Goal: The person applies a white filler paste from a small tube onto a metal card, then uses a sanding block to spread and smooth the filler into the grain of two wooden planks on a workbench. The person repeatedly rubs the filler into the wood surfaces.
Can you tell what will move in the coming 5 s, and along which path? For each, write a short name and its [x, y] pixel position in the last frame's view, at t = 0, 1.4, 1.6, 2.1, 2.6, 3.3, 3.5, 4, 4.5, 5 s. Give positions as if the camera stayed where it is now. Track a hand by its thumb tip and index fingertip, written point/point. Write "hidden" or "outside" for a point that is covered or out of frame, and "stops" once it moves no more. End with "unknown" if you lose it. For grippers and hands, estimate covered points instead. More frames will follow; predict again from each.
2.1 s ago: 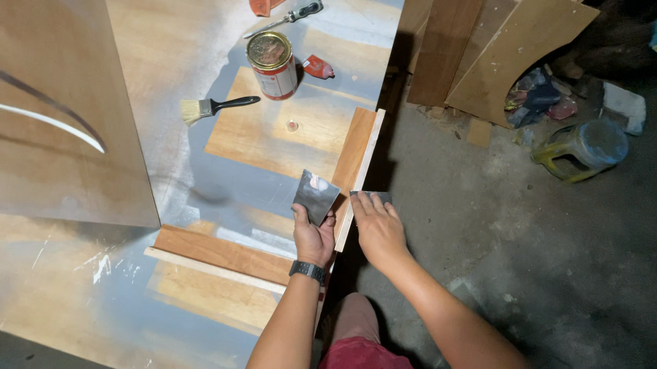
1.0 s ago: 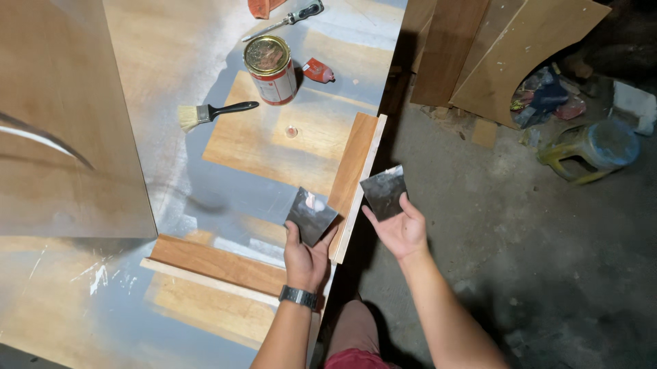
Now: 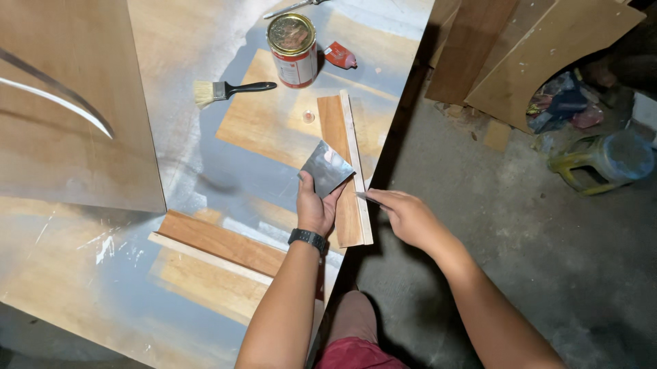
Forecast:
dark flat metal scraper: [374, 199] [372, 218] [381, 249] [366, 176] [382, 249] [380, 223] [406, 241] [380, 223] [380, 243] [393, 241]
right hand: [386, 206]/[366, 195] [384, 234]/[360, 219] [398, 266]/[369, 247] [380, 191]/[354, 178] [397, 268]/[367, 250] [394, 256]/[370, 228] [418, 261]/[406, 230] [377, 243]/[359, 223] [402, 272]/[380, 247] [409, 274]/[393, 239]

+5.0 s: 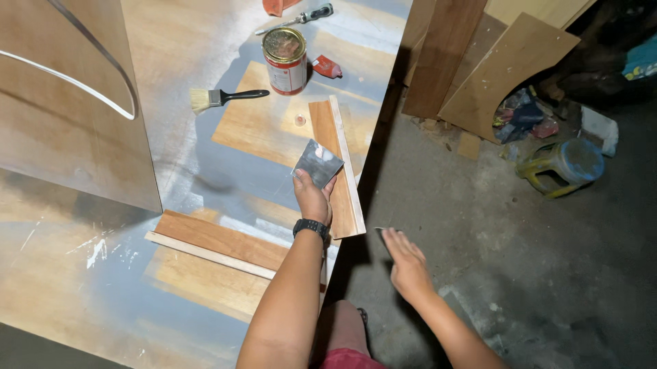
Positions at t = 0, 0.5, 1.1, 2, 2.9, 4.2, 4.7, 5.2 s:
dark flat metal scraper: [385, 234] [373, 226] [365, 195] [363, 200] [362, 190] [359, 184] [372, 223] [394, 225]
right hand: [402, 264]/[385, 231] [375, 248]/[354, 229] [375, 214]/[364, 190] [369, 218]/[351, 200] [380, 212]/[361, 185] [370, 196]/[351, 181] [380, 248]/[362, 228] [400, 238]/[395, 213]

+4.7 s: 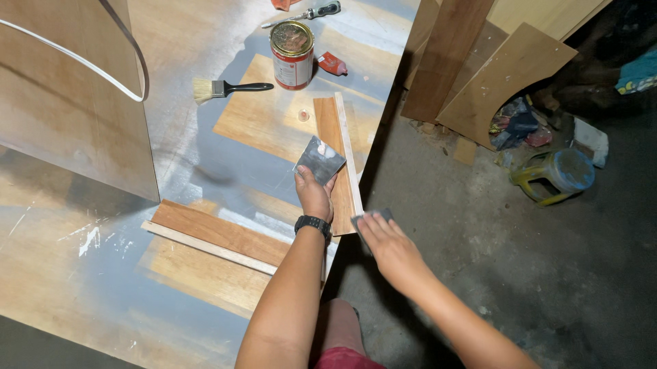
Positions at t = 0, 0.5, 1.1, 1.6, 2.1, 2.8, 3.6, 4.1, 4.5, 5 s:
square metal card with a blob of filler: [320, 160] [319, 162] [321, 161] [324, 165] [361, 203] [311, 165] [312, 175] stops
dark flat metal scraper: [372, 220] [392, 223] [386, 235] [407, 218] [401, 204] [405, 167] [372, 129] [372, 129] [360, 115] [354, 108]
left hand: [298, 166]/[305, 158] [298, 165]/[307, 158] [300, 164]/[307, 158] [303, 162]/[309, 157] [351, 190]/[363, 199] [289, 161]/[298, 161] [296, 188]/[296, 181] stops
right hand: [379, 245]/[361, 224] [398, 237]/[394, 212] [396, 240]/[379, 223] [412, 229]/[407, 209] [428, 220]/[398, 211] [417, 173]/[403, 166] [384, 131]/[364, 138] [382, 127]/[366, 139] [374, 115]/[355, 127] [371, 112]/[347, 106]

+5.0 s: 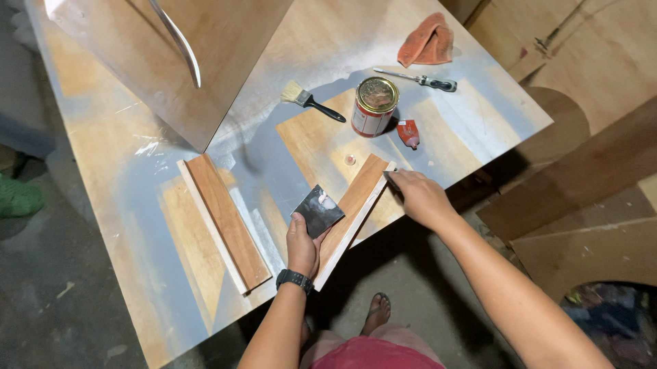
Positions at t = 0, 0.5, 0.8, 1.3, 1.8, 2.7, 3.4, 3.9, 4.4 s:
square metal card with a blob of filler: [317, 211] [323, 211] [322, 211] [323, 211] [325, 213] [327, 213] [328, 213] [331, 209] [341, 204]
dark flat metal scraper: [395, 181] [375, 208] [366, 219] [351, 256] [411, 202] [405, 180] [384, 219] [436, 189] [426, 167]
left hand: [293, 214]/[307, 205] [297, 211]/[313, 205] [295, 209]/[313, 204] [297, 210]/[314, 205] [302, 213]/[313, 207] [303, 213]/[320, 210] [304, 212]/[322, 209] [307, 205]/[324, 202] [318, 199]/[332, 196]
right hand: [408, 194]/[391, 175] [390, 220]/[374, 200] [380, 232]/[365, 213] [359, 275]/[342, 254] [420, 221]/[404, 198] [421, 200]/[405, 172] [400, 238]/[374, 212] [437, 195]/[439, 177] [428, 175]/[417, 165]

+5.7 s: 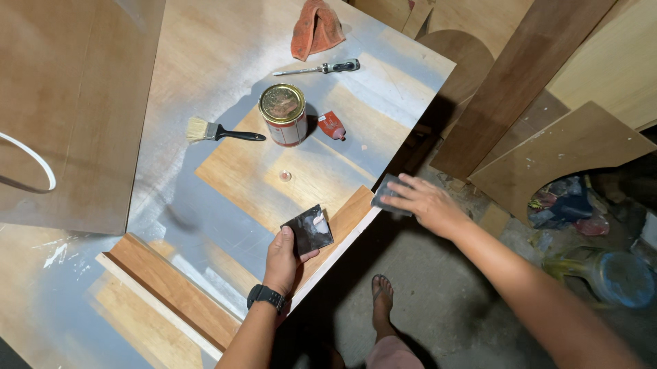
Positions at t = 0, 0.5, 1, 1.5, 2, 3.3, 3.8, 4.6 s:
dark flat metal scraper: [393, 195] [389, 197] [371, 215] [339, 249] [367, 211] [412, 182] [381, 230] [342, 274]
left hand: [286, 225]/[304, 226] [284, 223]/[297, 221] [278, 222]/[288, 221] [276, 222]/[285, 218] [275, 225]/[284, 221] [274, 224]/[285, 222] [274, 228]/[285, 224] [280, 223]/[297, 222]
right hand: [411, 201]/[383, 201] [416, 202]/[385, 205] [388, 211]/[373, 233] [359, 246]/[344, 266] [388, 207]/[371, 226] [424, 181]/[401, 178] [394, 232]/[373, 223] [354, 283]/[327, 275]

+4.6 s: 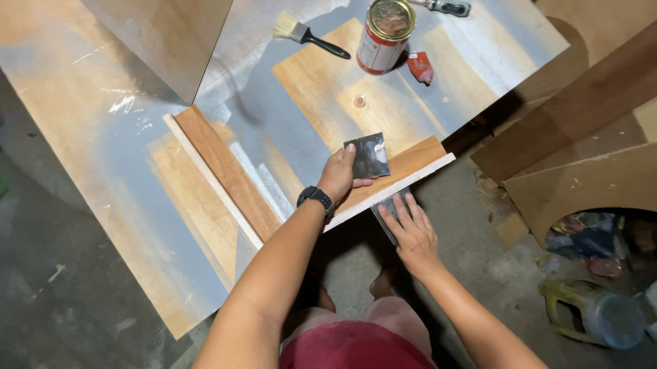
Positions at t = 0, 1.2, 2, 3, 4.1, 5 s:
dark flat metal scraper: [393, 213] [383, 206] [328, 248] [366, 215] [376, 215] [358, 228]
right hand: [401, 226]/[380, 209] [379, 223]/[383, 197] [349, 284]/[326, 242] [376, 225]/[354, 215] [369, 232]/[363, 203] [373, 266]/[357, 232]

